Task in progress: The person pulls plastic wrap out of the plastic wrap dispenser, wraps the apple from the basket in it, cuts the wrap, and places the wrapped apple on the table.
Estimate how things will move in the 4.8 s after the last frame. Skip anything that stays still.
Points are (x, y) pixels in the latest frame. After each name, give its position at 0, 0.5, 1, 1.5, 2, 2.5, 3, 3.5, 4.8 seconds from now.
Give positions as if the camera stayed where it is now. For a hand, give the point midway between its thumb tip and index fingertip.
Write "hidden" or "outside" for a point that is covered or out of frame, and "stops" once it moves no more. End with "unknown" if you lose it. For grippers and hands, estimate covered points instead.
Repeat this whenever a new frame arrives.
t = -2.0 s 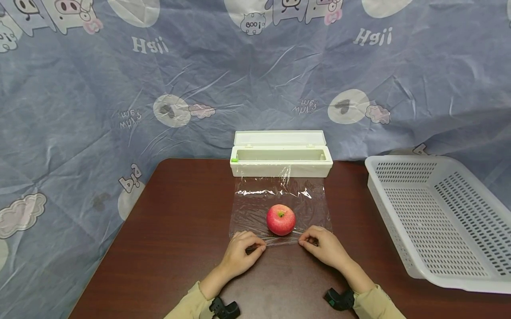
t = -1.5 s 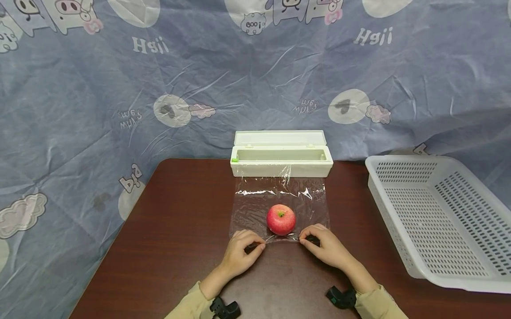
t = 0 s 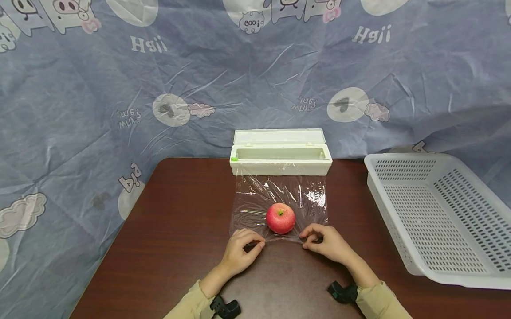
left hand: (270, 243) (270, 240) (272, 232) (272, 226) (274, 218) (274, 218) (274, 217) (272, 213) (274, 208)
right hand: (309, 242) (311, 238) (301, 240) (301, 232) (301, 226) (298, 218) (299, 218) (299, 218) (299, 210)

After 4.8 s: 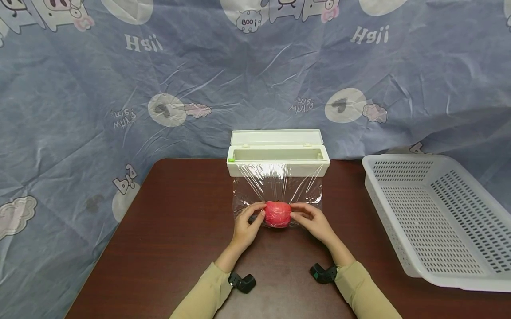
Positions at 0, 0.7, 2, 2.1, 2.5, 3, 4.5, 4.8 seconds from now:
red apple: (278, 214) (277, 210) (277, 208) (277, 208) (277, 206) (277, 204) (277, 201) (278, 200)
clear plastic wrap sheet: (278, 194) (277, 192) (277, 190) (277, 190) (278, 189) (278, 187) stops
left hand: (271, 209) (277, 212) (277, 209) (277, 209) (277, 206) (276, 204) (274, 199) (279, 202)
right hand: (297, 211) (295, 210) (293, 209) (293, 209) (293, 207) (292, 205) (289, 203) (289, 201)

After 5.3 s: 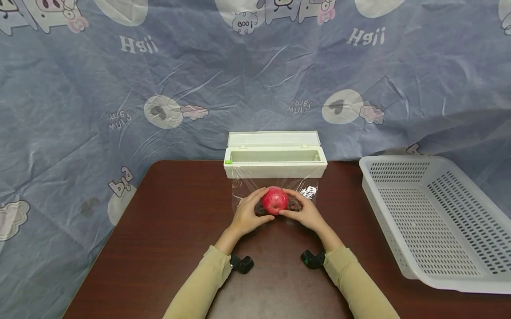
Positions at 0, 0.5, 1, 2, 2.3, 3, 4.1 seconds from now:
red apple: (275, 200) (275, 199) (275, 196) (274, 193) (273, 192) (274, 190) (274, 188)
left hand: (277, 203) (277, 200) (275, 196) (274, 193) stops
right hand: (287, 201) (287, 200) (286, 198) (285, 194) (285, 193) (286, 191) (287, 187)

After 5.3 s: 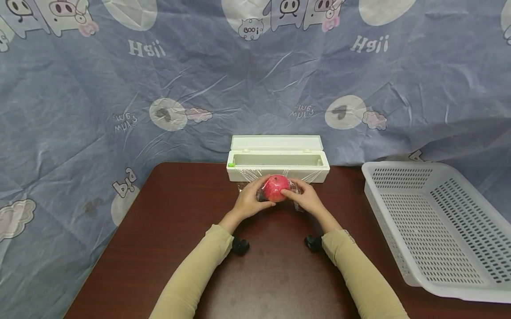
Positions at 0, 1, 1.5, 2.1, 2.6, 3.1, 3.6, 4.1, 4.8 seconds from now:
red apple: (276, 188) (277, 184) (277, 183) (277, 181) stops
left hand: (279, 190) (278, 183) (279, 183) (278, 182) stops

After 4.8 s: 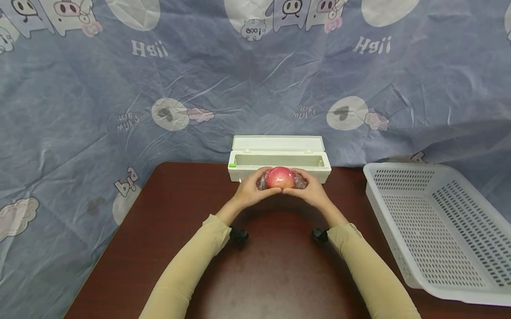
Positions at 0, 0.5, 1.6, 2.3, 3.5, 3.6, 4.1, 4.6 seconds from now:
red apple: (280, 179) (280, 185) (279, 192) (278, 190) (278, 186) stops
right hand: (292, 181) (292, 186) (293, 191) (289, 190) (290, 187) stops

